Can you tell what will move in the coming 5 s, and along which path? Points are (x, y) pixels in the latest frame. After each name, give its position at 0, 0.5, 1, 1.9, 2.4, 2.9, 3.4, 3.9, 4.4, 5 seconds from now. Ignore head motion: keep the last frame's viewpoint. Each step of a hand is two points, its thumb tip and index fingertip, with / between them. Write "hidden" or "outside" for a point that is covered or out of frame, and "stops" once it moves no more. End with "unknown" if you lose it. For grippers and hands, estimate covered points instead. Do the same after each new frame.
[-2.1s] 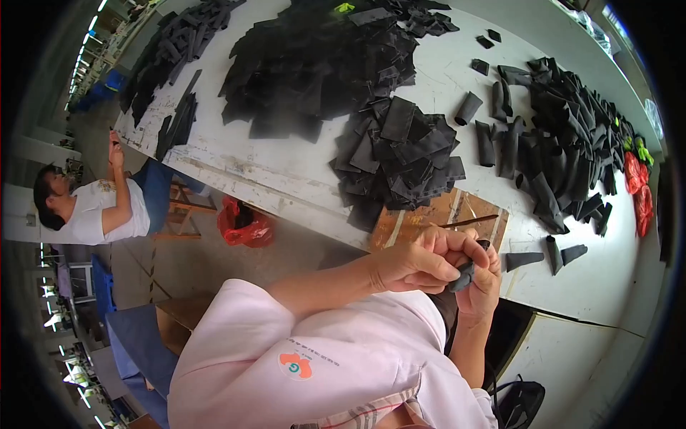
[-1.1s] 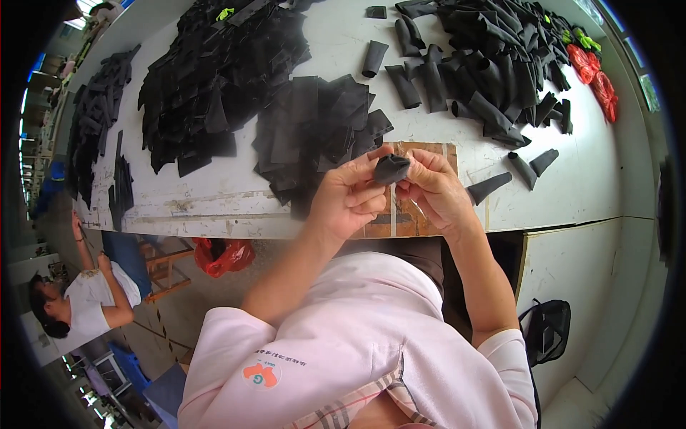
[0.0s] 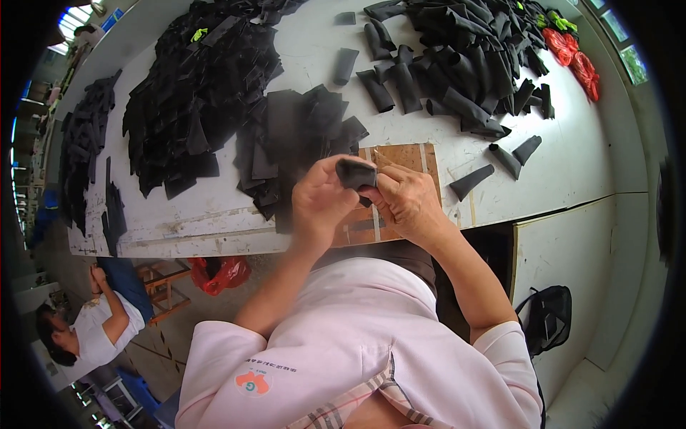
black fabric sleeve: (357, 175) (385, 184) (381, 183) hidden hidden hidden hidden hidden hidden hidden
black fabric sleeve: hidden hidden hidden hidden (361, 215) (374, 214) (367, 219) (360, 210) (363, 221) (371, 204)
left hand: (350, 184)/(353, 171) (401, 189)/(393, 185) (370, 180)/(381, 164) (312, 128)/(308, 127) (332, 215)/(341, 216) (351, 215)/(359, 211) (360, 221)/(362, 220) (358, 219)/(354, 209) (350, 220)/(351, 203) (359, 189)/(362, 182)
right hand: (363, 207)/(378, 195) (372, 198)/(375, 193) (370, 197)/(378, 182) (411, 179)/(396, 196) (353, 233)/(349, 217) (386, 227)/(384, 210) (360, 248)/(372, 213) (372, 221)/(373, 213) (377, 207)/(377, 218) (381, 179)/(391, 184)

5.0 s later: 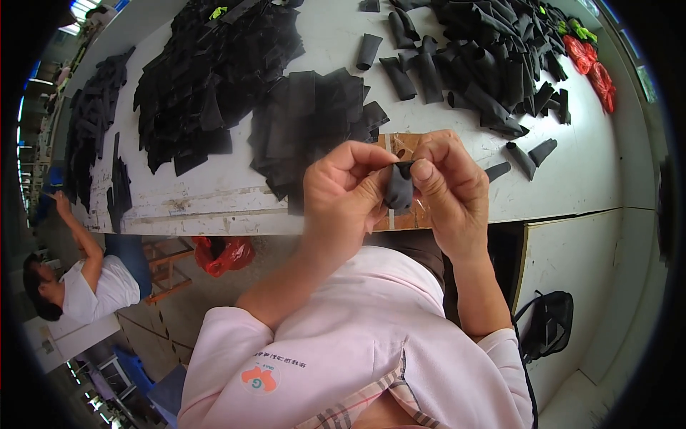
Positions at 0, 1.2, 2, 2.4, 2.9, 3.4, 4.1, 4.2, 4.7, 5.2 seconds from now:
black fabric sleeve: (399, 186) (375, 154) (405, 168) (376, 163) (382, 168) (535, 63) hidden hidden hidden hidden
black fabric sleeve: hidden hidden hidden hidden hidden hidden (366, 204) (373, 210) (380, 234) (400, 179)
left hand: (388, 169)/(391, 162) (362, 161)/(368, 153) (412, 170)/(415, 153) (339, 154)/(354, 150) (394, 163)/(390, 158) (318, 90)/(298, 86) (360, 235)/(367, 215) (346, 219)/(365, 203) (362, 219)/(372, 215) (364, 196)/(366, 193)
right hand: (411, 161)/(420, 168) (383, 196)/(403, 167) (384, 190)/(390, 175) (379, 192)/(398, 179) (390, 186)/(404, 173) (544, 75)/(490, 70) (379, 203)/(379, 205) (383, 210)/(385, 211) (390, 228)/(393, 219) (382, 204)/(386, 197)

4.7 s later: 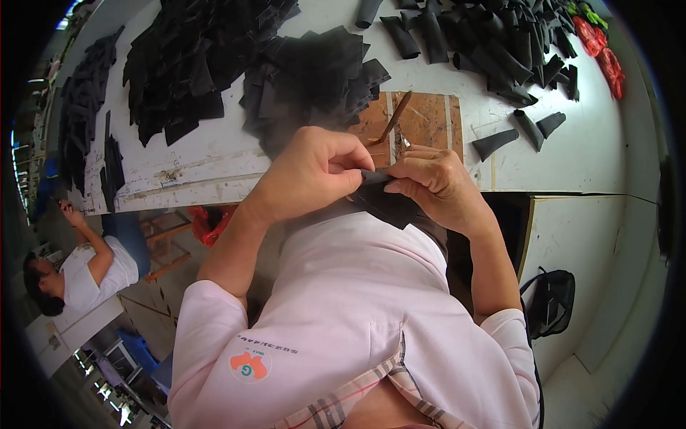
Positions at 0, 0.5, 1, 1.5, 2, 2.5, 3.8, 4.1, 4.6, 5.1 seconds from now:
black fabric sleeve: (381, 195) (402, 136) (396, 133) (403, 184) (400, 136) (385, 121) (400, 122) (417, 122) (384, 120) hidden
left hand: (360, 178)/(372, 174) (362, 154)/(364, 150) (367, 156)/(365, 144) (389, 195)/(410, 164) (390, 133)/(389, 112) (366, 110)/(383, 100) (421, 138)/(421, 124) (414, 116)/(414, 94) (357, 93)/(370, 92) (366, 51)/(339, 46)
right hand: (391, 188)/(394, 178) (382, 162)/(387, 155) (387, 158)/(387, 161) (427, 149)/(413, 162) (411, 121)/(421, 128) (407, 106)/(402, 128) (388, 152)/(387, 138) (387, 152)/(390, 134) (373, 150)/(395, 142) (528, 51)/(494, 52)

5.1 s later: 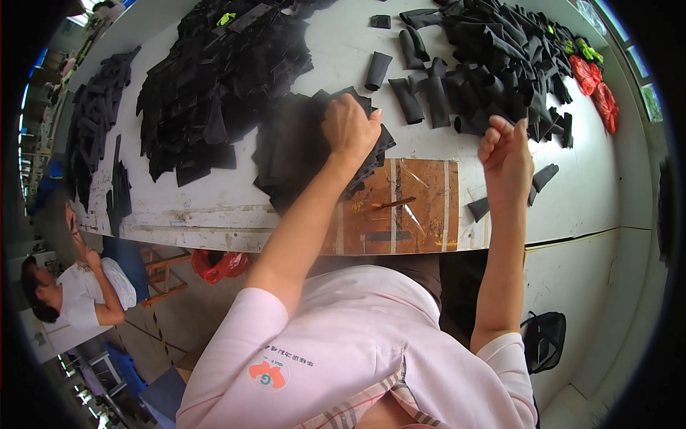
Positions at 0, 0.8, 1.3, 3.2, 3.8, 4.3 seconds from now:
black fabric sleeve: hidden hidden hidden (380, 231) (384, 217) (388, 263)
left hand: (374, 114)/(349, 107) (357, 155)/(345, 147) (347, 150)/(345, 146) (376, 239)/(375, 233) (370, 230)/(372, 211) (382, 270)/(403, 237)
right hand: (526, 121)/(494, 124) (409, 211)/(398, 231) (400, 221)/(393, 239) (383, 240)/(389, 232) (397, 242)/(396, 245) (408, 240)/(405, 246)

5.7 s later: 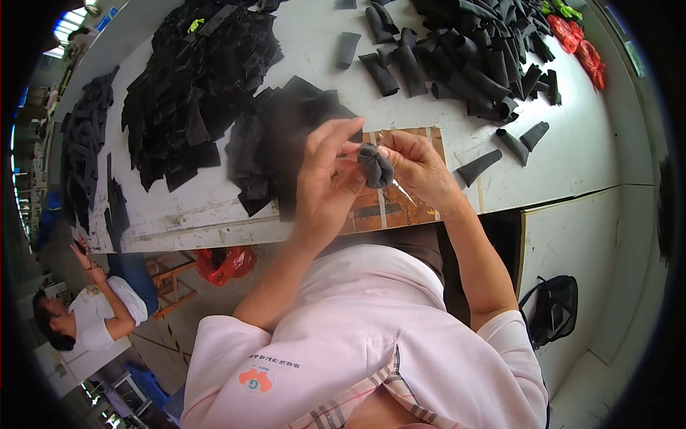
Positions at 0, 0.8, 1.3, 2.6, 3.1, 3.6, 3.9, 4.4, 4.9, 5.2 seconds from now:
black fabric sleeve: (375, 167) (389, 158) (405, 166) hidden hidden hidden hidden hidden hidden hidden
black fabric sleeve: hidden hidden hidden hidden (336, 111) (370, 220) (384, 221) (382, 209) (383, 207) (382, 199)
left hand: (368, 162)/(361, 129) (401, 167)/(394, 160) (397, 158)/(388, 155) (333, 109)/(319, 97) (322, 107)/(325, 103) (361, 209)/(359, 219) (363, 186)/(370, 193) (360, 206)/(369, 210) (361, 209)/(369, 208) (376, 214)/(373, 211)
right hand: (382, 145)/(383, 165) (380, 188)/(380, 181) (373, 185)/(379, 179) (491, 77)/(449, 84) (400, 192)/(399, 198) (361, 235)/(382, 195) (372, 226)/(384, 219) (395, 220)/(394, 208) (394, 214)/(393, 206) (372, 239)/(386, 206)

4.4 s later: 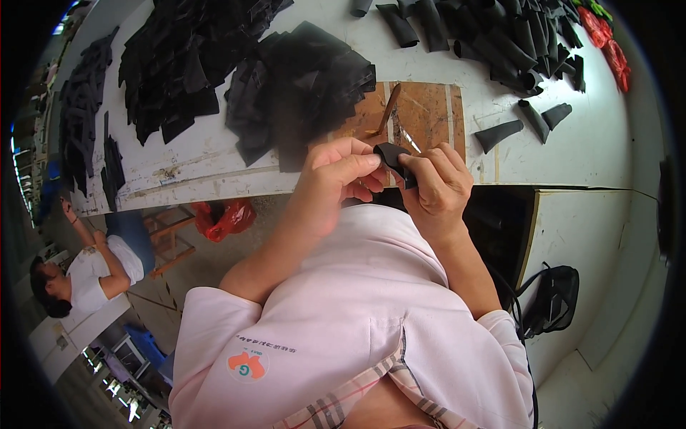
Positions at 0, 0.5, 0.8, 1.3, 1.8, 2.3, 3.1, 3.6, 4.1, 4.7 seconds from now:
black fabric sleeve: (393, 162) (394, 161) (393, 152) (378, 149) (377, 143) (390, 159) (413, 126) (398, 114) (395, 105) (412, 125)
left hand: (368, 156)/(378, 162) (369, 161)/(378, 161) (385, 167)/(382, 164) (367, 151)/(357, 129) (370, 149)/(366, 120) (385, 151)/(386, 127) (404, 118)/(396, 77) (392, 118)/(391, 102) (421, 120)/(412, 107) (414, 119)/(424, 108)
right hand: (406, 177)/(407, 162) (405, 170)/(405, 161) (380, 195)/(397, 159) (388, 160)/(392, 150) (394, 145)/(394, 156) (400, 142)/(410, 147) (400, 82)/(404, 109) (410, 104)/(410, 106) (393, 133)/(398, 125) (398, 137)/(391, 123)

